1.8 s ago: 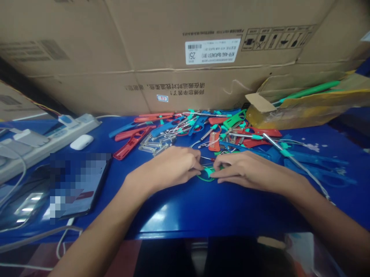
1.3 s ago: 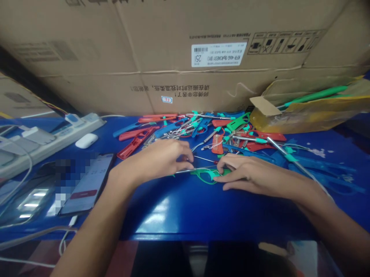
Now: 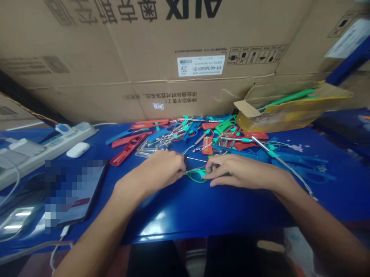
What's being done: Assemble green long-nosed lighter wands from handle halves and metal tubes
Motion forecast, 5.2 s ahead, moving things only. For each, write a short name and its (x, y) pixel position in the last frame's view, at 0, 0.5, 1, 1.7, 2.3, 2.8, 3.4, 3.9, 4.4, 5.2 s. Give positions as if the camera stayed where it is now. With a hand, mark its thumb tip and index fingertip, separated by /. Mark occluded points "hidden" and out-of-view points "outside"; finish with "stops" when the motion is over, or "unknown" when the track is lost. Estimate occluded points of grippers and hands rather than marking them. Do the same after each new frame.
clear lighter gas tank: hidden hidden hidden hidden hidden hidden (155, 155) (160, 147) (183, 150) (201, 148)
small white plastic clip: hidden hidden hidden hidden hidden hidden hidden hidden (295, 147) (221, 142)
right hand: (212, 187)/(205, 185) (206, 167)/(202, 166) (199, 164)/(196, 164) (197, 166)/(195, 165) (202, 171)/(195, 168) (285, 135)/(293, 141) (293, 145)/(295, 147) (293, 144)/(296, 147) (291, 137)/(301, 141) (227, 142)/(224, 146)

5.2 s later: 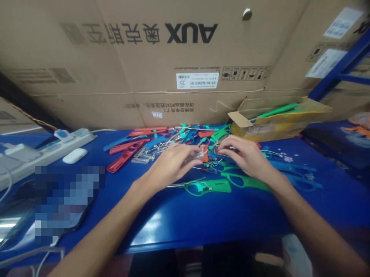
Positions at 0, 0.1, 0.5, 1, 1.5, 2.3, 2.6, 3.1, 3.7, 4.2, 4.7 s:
clear lighter gas tank: (197, 156) (198, 157) (199, 158) (201, 158) (199, 159) (200, 162) (200, 162) (203, 165) (203, 154) (207, 155) (221, 168)
small white plastic clip: (216, 151) (214, 158) (209, 161) (210, 155) (208, 158) (208, 162) (208, 162) (210, 166) hidden hidden (211, 170)
left hand: (202, 163)/(201, 155) (205, 164)/(203, 152) (205, 163)/(203, 156) (208, 165)/(205, 159) (206, 163)/(205, 158) (205, 165)/(206, 162) (202, 164)/(207, 161) (204, 169)/(209, 168) (205, 162)/(210, 152) (205, 162)/(206, 158) (206, 180)/(201, 180)
right hand: (221, 151)/(218, 155) (213, 159)/(214, 161) (210, 161)/(215, 160) (214, 154)/(212, 154) (212, 156)/(211, 157) (213, 161)/(229, 159) (212, 160)/(231, 161) (213, 164)/(233, 167) (209, 163)/(204, 146) (210, 163)/(202, 162) (220, 173)/(213, 172)

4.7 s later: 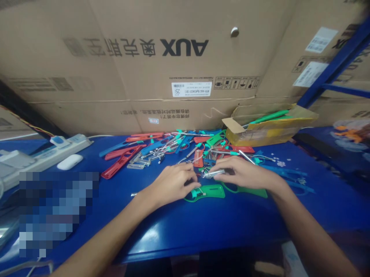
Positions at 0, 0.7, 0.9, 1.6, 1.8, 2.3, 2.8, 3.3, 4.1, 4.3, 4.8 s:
clear lighter gas tank: (215, 173) (215, 179) (214, 179) (214, 180) (214, 180) (213, 181) (213, 180) (212, 181) (209, 183) stops
small white plastic clip: (205, 175) (206, 182) (204, 183) (204, 184) (204, 184) (204, 184) (203, 184) (203, 183) (200, 184) stops
right hand: (214, 178)/(208, 176) (211, 186)/(207, 184) (212, 186)/(207, 184) (213, 188)/(206, 184) (213, 188)/(206, 184) (213, 188)/(205, 184) (212, 188)/(203, 184) (211, 188)/(203, 183) (208, 187)/(200, 183) (208, 188)/(200, 184) (208, 189)/(200, 189)

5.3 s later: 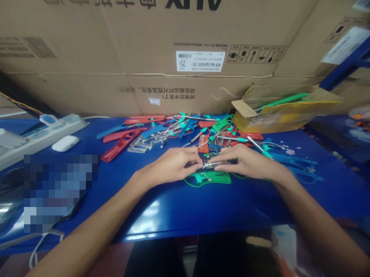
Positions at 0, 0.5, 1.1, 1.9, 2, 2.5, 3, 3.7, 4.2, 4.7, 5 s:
clear lighter gas tank: (215, 164) (214, 167) (212, 169) (219, 178) (220, 177) (219, 178) (220, 177) (219, 176) (218, 179) stops
small white plastic clip: (206, 165) (205, 168) (203, 170) (210, 177) (211, 176) (211, 179) (212, 177) (211, 177) hidden hidden hidden
left hand: (201, 166)/(202, 168) (200, 169)/(201, 173) (179, 173)/(183, 170) (193, 188)/(194, 171) (200, 186)/(196, 169) (200, 189)/(197, 180) (203, 193)/(196, 184) (203, 193)/(196, 184) (200, 190)/(195, 179) (209, 195)/(210, 182) (206, 191)/(213, 183)
right hand: (215, 170)/(206, 165) (213, 174)/(205, 170) (212, 175)/(203, 170) (219, 183)/(213, 175) (220, 182)/(214, 176) (221, 183)/(214, 176) (224, 179)/(215, 174) (223, 178)/(215, 174) (221, 181)/(213, 178) (219, 184)/(213, 180) (219, 184)/(212, 179)

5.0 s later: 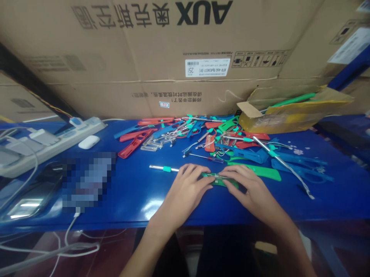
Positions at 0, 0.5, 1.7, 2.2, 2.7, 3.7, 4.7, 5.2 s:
green lighter handle half with metal tube: (202, 176) (204, 177) (204, 187) (204, 186) stops
left hand: (212, 186)/(219, 179) (211, 186)/(215, 181) (198, 187)/(202, 179) (207, 193)/(208, 185) (207, 196)/(207, 186) (211, 200)/(203, 189) (190, 186)/(193, 187) (190, 188)/(192, 187)
right hand: (225, 181)/(218, 176) (224, 195)/(218, 179) (213, 193)/(208, 184) (211, 194)/(208, 184) (210, 194)/(207, 184) (212, 193)/(210, 186) (210, 198)/(209, 184) (247, 178)/(245, 166)

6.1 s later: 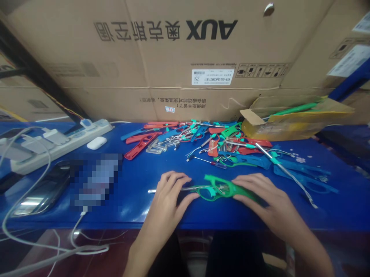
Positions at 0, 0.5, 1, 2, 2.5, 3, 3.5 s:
green lighter handle half with metal tube: (205, 191) (203, 191) (203, 192) (204, 193) (203, 194) (197, 194) (211, 201)
green handle cover half: (232, 189) (219, 191) (219, 190) (220, 190) (219, 191) (217, 199) (223, 221)
left hand: (196, 194)/(194, 180) (192, 190)/(195, 186) (191, 191)/(195, 184) (189, 189)/(194, 190) (192, 192)/(197, 189) unknown
right hand: (235, 195)/(231, 185) (224, 196)/(214, 189) (231, 197)/(223, 185) (229, 198)/(221, 186) (228, 196)/(221, 186) (223, 207)/(216, 197) (227, 246)/(222, 213)

